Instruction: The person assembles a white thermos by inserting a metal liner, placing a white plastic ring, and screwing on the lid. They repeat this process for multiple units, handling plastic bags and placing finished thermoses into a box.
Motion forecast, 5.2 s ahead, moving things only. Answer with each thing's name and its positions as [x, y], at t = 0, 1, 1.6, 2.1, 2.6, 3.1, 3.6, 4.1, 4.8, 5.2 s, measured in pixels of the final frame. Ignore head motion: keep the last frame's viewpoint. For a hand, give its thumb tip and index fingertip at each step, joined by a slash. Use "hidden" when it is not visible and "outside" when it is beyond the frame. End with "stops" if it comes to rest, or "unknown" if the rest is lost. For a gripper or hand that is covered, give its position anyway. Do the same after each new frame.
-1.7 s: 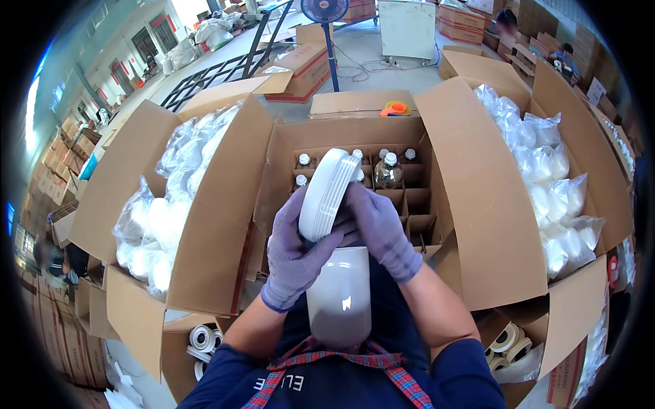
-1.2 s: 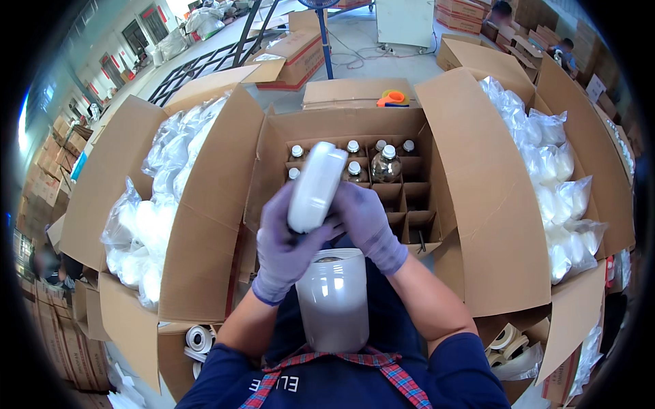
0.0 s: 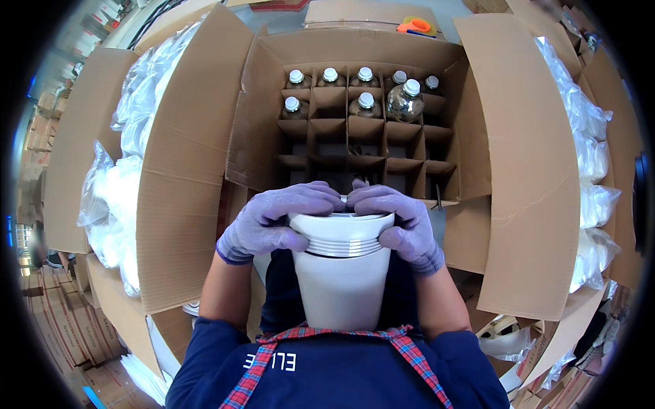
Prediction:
white thermos body with handle: [342, 288] [342, 277] [343, 288] [334, 278] [333, 279] [338, 283] [338, 284] [338, 277] [334, 288] [347, 309]
white threaded base ring: [342, 230] [343, 205] [344, 229] [339, 217] [338, 216] [339, 224] [341, 230] [344, 223] [342, 236] [383, 312]
left hand: [301, 259]/[328, 211] [307, 201]/[314, 167] [307, 264]/[332, 225] [296, 190]/[304, 167] [299, 187]/[293, 158] [301, 186]/[313, 157] [293, 240]/[323, 236] [298, 233]/[334, 221] [289, 243]/[325, 246] [336, 286]/[339, 268]
right hand: [378, 242]/[356, 207] [373, 203]/[356, 184] [376, 250]/[357, 221] [357, 298]/[357, 228] [359, 308]/[335, 244] [375, 277]/[367, 202] [356, 260]/[357, 214] [371, 230]/[370, 182] [374, 255]/[368, 232] [399, 327]/[390, 291]

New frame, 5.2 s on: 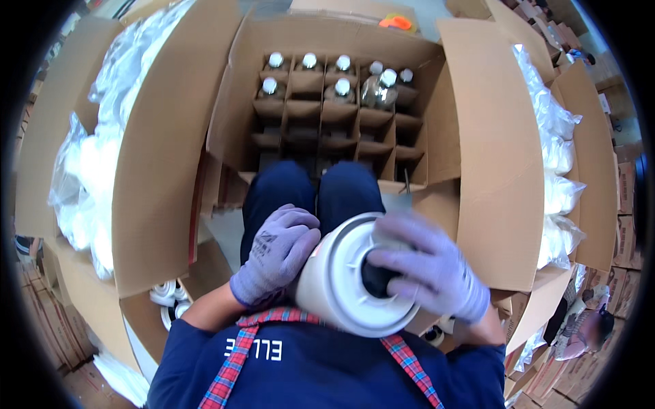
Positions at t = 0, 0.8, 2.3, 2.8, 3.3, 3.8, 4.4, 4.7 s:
white thermos body with handle: [333, 278] [330, 260] [343, 290] [335, 288] [333, 288] [317, 293] [346, 301] [336, 299]
white threaded base ring: [374, 274] [351, 231] [393, 296] [386, 294] [383, 293] [374, 305] [388, 309] [381, 307]
small metal tool: [406, 179] [408, 188] [409, 303] [414, 269] [403, 265] [412, 278] [426, 314] hidden
left hand: [319, 257]/[321, 239] [311, 300]/[283, 287] [316, 317]/[292, 303] [306, 290]/[306, 274] [305, 285]/[303, 269] [293, 292]/[314, 259] [351, 321]/[377, 258] [327, 313]/[375, 253]
right hand: [389, 289]/[379, 252] [415, 148]/[421, 143] [414, 297]/[404, 282] [406, 284]/[417, 271] [385, 284]/[396, 270] [389, 294]/[396, 288] [447, 332]/[449, 319] [403, 325]/[400, 318]

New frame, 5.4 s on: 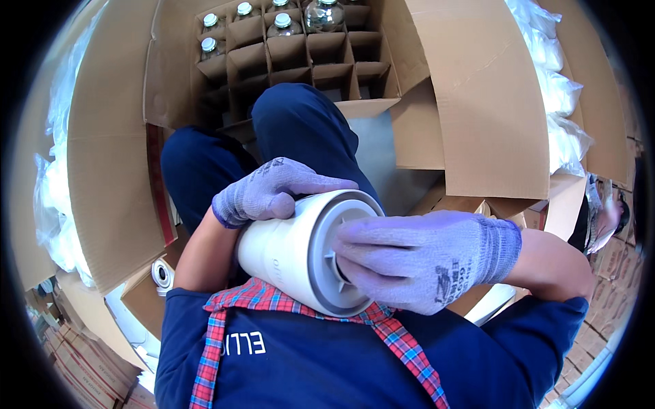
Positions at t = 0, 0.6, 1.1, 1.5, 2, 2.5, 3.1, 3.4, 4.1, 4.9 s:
white thermos body with handle: [283, 248] [289, 252] [274, 205] [256, 186] [265, 198] [275, 175] [310, 196] [279, 212] [257, 161] [275, 192]
white threaded base ring: [346, 253] [345, 252] [287, 149] [216, 120] hidden hidden hidden hidden hidden hidden
white cup lid: hidden hidden hidden hidden hidden hidden [280, 93] [255, 122] [245, 93] [246, 108]
clear plastic bag: hidden hidden hidden hidden hidden hidden hidden hidden [64, 133] [142, 20]
left hand: [288, 211]/[346, 187] [297, 217]/[324, 191] [227, 191]/[213, 149] [219, 242]/[225, 212] [198, 178]/[203, 191] [232, 191]/[218, 177] [245, 208]/[249, 189] [260, 229]/[249, 198] [69, 136]/[53, 129] unknown
right hand: [382, 270]/[354, 267] [373, 275]/[355, 257] [385, 101]/[394, 103] [383, 88]/[392, 84] [256, 88]/[258, 90] [255, 118]/[256, 114] [321, 103]/[310, 62] [295, 151]/[260, 73] [269, 73]/[248, 54] [191, 1]/outside

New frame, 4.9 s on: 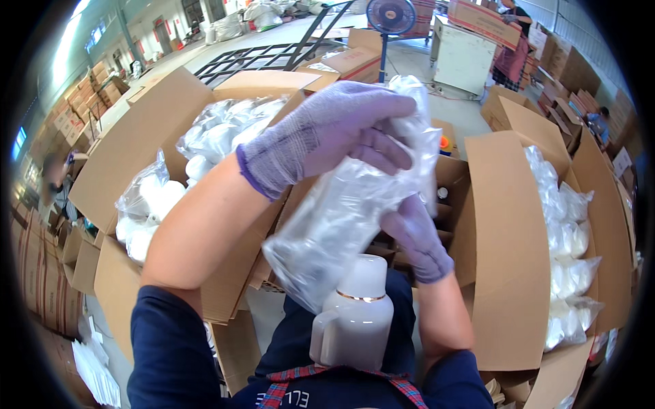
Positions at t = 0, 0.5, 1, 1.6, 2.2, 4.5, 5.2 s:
white cup lid: [362, 277] [362, 277] [362, 277] [362, 277] [372, 260] hidden hidden
clear plastic bag: [348, 210] [398, 179] [388, 206] [370, 239] [363, 303] hidden hidden
white thermos body with handle: hidden hidden hidden hidden hidden [210, 182] [240, 187]
white cup lid: hidden hidden hidden hidden hidden [203, 166] [188, 289]
left hand: [403, 103]/[414, 116] [357, 197]/[353, 183] [348, 214]/[347, 213] [320, 249]/[325, 233] [318, 369]/[324, 362] [214, 175]/[199, 154] [221, 305]/[203, 287]
right hand: [370, 209]/[375, 175] [414, 153]/[403, 149] [447, 203]/[446, 202] [416, 245]/[414, 232] [391, 361]/[387, 353] unknown

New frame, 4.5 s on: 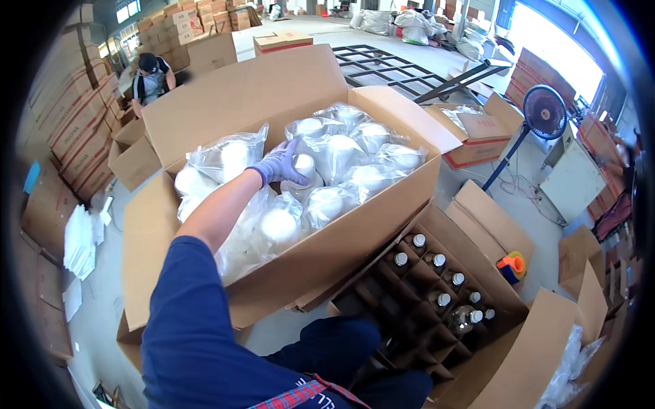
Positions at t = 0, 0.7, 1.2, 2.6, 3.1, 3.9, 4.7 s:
white thermos body with handle: [301, 185] [383, 281] [361, 381] outside outside outside outside
white cup lid: [303, 165] [252, 371] hidden [313, 408] outside hidden outside
silver liner with white stopper: [398, 263] [398, 263] [398, 263] hidden hidden outside outside
left hand: [310, 183]/[304, 148] [274, 386]/[281, 404] [376, 369]/[388, 358] outside/[348, 394] outside/[341, 401] outside outside

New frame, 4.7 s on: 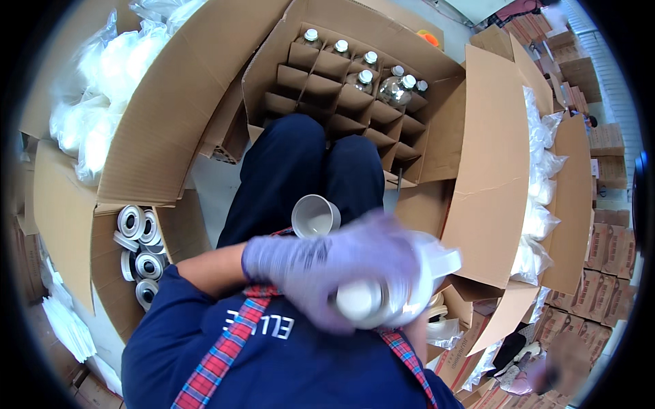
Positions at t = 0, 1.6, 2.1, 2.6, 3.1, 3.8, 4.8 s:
white thermos body with handle: [404, 278] [377, 190] [384, 186] [357, 201] [316, 205] stops
white cup lid: [315, 217] [286, 217] [332, 246] [317, 264] [309, 264] [309, 264] hidden
white threaded base ring: hidden hidden hidden [146, 254] [328, 121] [397, 82] [367, 121]
left hand: [356, 316]/[407, 257] [281, 247]/[277, 197] [158, 250]/[148, 245] [155, 259]/[141, 252] [326, 199]/[280, 99] [405, 133]/[373, 57] [344, 117]/[358, 98]
right hand: [419, 255]/[419, 242] [439, 198]/[437, 176] [389, 137]/[393, 114] [335, 173]/[325, 136] [334, 168]/[379, 102] [385, 116]/[429, 78] [401, 135]/[375, 109]

